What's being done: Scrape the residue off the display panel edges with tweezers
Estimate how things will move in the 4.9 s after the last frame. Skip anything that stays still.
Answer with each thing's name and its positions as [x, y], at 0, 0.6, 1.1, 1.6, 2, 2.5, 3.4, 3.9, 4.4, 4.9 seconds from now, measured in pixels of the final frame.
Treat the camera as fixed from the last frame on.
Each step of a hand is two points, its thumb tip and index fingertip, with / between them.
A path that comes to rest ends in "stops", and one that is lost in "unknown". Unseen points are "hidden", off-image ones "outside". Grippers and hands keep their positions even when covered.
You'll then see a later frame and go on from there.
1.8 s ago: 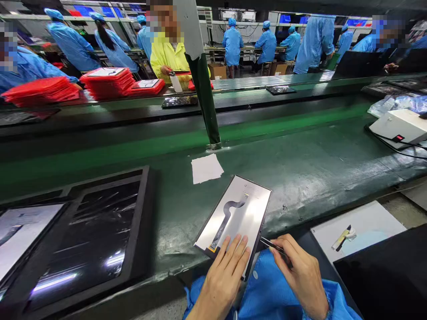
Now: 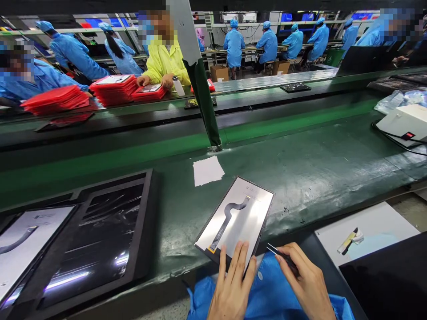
black metal tweezers: [281, 254] [280, 257] [276, 260] [273, 260] [267, 259] [267, 260] [281, 249] [268, 259] stops
left hand: [251, 274]/[255, 258] [248, 275]/[254, 258] [249, 274]/[254, 257] [242, 270]/[253, 253] [235, 271]/[248, 254] stops
right hand: [280, 256]/[274, 254] [279, 258]/[273, 257] [274, 261]/[269, 259] [272, 260]/[267, 260] [268, 261]/[262, 263] [268, 259]/[262, 265] [279, 246]/[273, 249] [268, 259]/[262, 262] [268, 260]/[263, 265] [269, 256]/[264, 264]

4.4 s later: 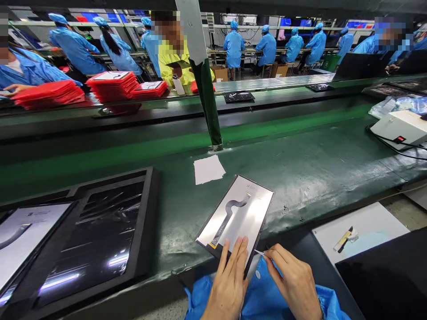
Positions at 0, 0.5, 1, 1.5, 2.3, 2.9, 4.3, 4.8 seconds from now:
black metal tweezers: [268, 257] [270, 255] [286, 240] [309, 222] [287, 253] [280, 249] [276, 247] [276, 247]
left hand: [239, 266]/[250, 247] [237, 267]/[250, 248] [245, 269]/[252, 248] [288, 203]/[285, 205] [248, 240]/[252, 219] [227, 260]/[249, 242] [236, 269]/[252, 251] [236, 268]/[253, 251]
right hand: [269, 256]/[264, 262] [270, 253]/[265, 261] [285, 236]/[279, 240] [303, 217]/[297, 216] [284, 252]/[278, 251] [277, 248]/[271, 248] [275, 247]/[270, 247] [276, 245]/[270, 249]

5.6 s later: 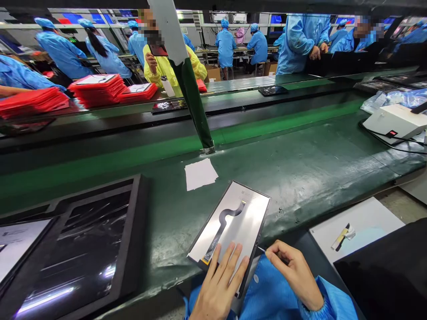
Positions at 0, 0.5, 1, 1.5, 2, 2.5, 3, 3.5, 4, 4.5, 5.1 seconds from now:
left hand: [230, 277]/[248, 257] [228, 276]/[248, 257] [222, 279]/[248, 257] [216, 280]/[247, 258] [218, 277]/[247, 257] [215, 275]/[243, 255] [214, 274]/[245, 259] [216, 275]/[245, 259] [215, 275]/[244, 258] [213, 277]/[245, 258] [228, 272]/[255, 247]
right hand: [265, 249]/[268, 263] [268, 252]/[267, 262] [267, 252]/[264, 255] [265, 250]/[265, 260] [263, 256]/[267, 269] [266, 253]/[262, 255] [268, 255]/[262, 256] [267, 254]/[260, 255] [264, 251]/[263, 262] stops

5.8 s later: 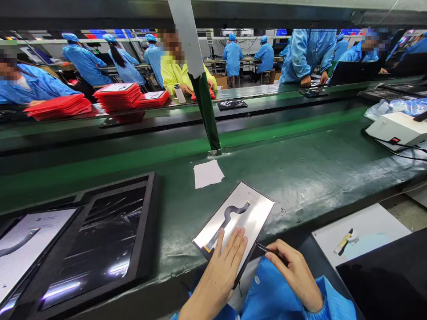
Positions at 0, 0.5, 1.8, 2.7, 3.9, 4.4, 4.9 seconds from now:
black metal tweezers: [272, 252] [271, 252] [269, 262] [271, 252] [272, 252] [269, 252] [268, 253]
left hand: [220, 280]/[248, 238] [220, 283]/[247, 237] [223, 272]/[252, 241] [224, 261]/[249, 240] [224, 262]/[249, 240] [221, 267]/[250, 240] [223, 267]/[249, 240]
right hand: [265, 250]/[264, 257] [264, 250]/[261, 255] [261, 252]/[262, 266] [265, 249]/[262, 254] [265, 249]/[262, 253] [261, 246]/[266, 261] [260, 247]/[265, 260]

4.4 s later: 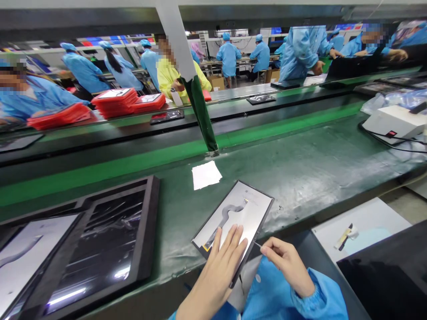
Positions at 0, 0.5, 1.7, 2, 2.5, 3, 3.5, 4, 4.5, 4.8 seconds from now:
silver display panel with flex cable: [234, 228] [235, 229] [235, 227] [235, 227] [235, 227] [235, 228] [235, 227] [237, 225] [238, 220] [238, 219]
black metal tweezers: [268, 250] [267, 251] [269, 249] [269, 249] [268, 250] [268, 253] [268, 257] [275, 256] [281, 263] [286, 268]
left hand: [221, 267]/[248, 238] [223, 266]/[248, 239] [228, 260]/[247, 239] [231, 261]/[247, 239] [230, 261]/[247, 238] [225, 262]/[247, 239] [228, 261]/[247, 239] [249, 265]/[251, 236] [259, 272]/[253, 230] [258, 268]/[253, 229]
right hand: [259, 245]/[265, 259] [258, 245]/[265, 259] [260, 247]/[259, 251] [259, 245]/[260, 253] [259, 245]/[263, 258] [260, 248]/[264, 262] [262, 253]/[267, 268] [267, 258]/[272, 274] [276, 262]/[281, 278] [281, 268]/[287, 284]

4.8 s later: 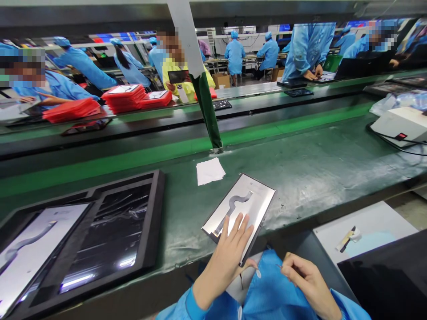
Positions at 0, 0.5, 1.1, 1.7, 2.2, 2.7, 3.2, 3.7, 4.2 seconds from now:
silver display panel with flex cable: [240, 215] [239, 215] [240, 216] [240, 215] [240, 215] [240, 213] [240, 213] [243, 207] [245, 202]
black metal tweezers: [286, 265] [283, 252] [271, 240] [269, 240] [271, 242] [271, 236] [269, 236] [270, 237] [279, 233]
right hand: [281, 265]/[286, 281] [281, 252]/[280, 260] [263, 239]/[260, 240] [262, 235]/[261, 243] [261, 237]/[263, 248] [263, 235]/[261, 237] [261, 233]/[260, 239] [261, 233]/[262, 243] [270, 228]/[272, 240]

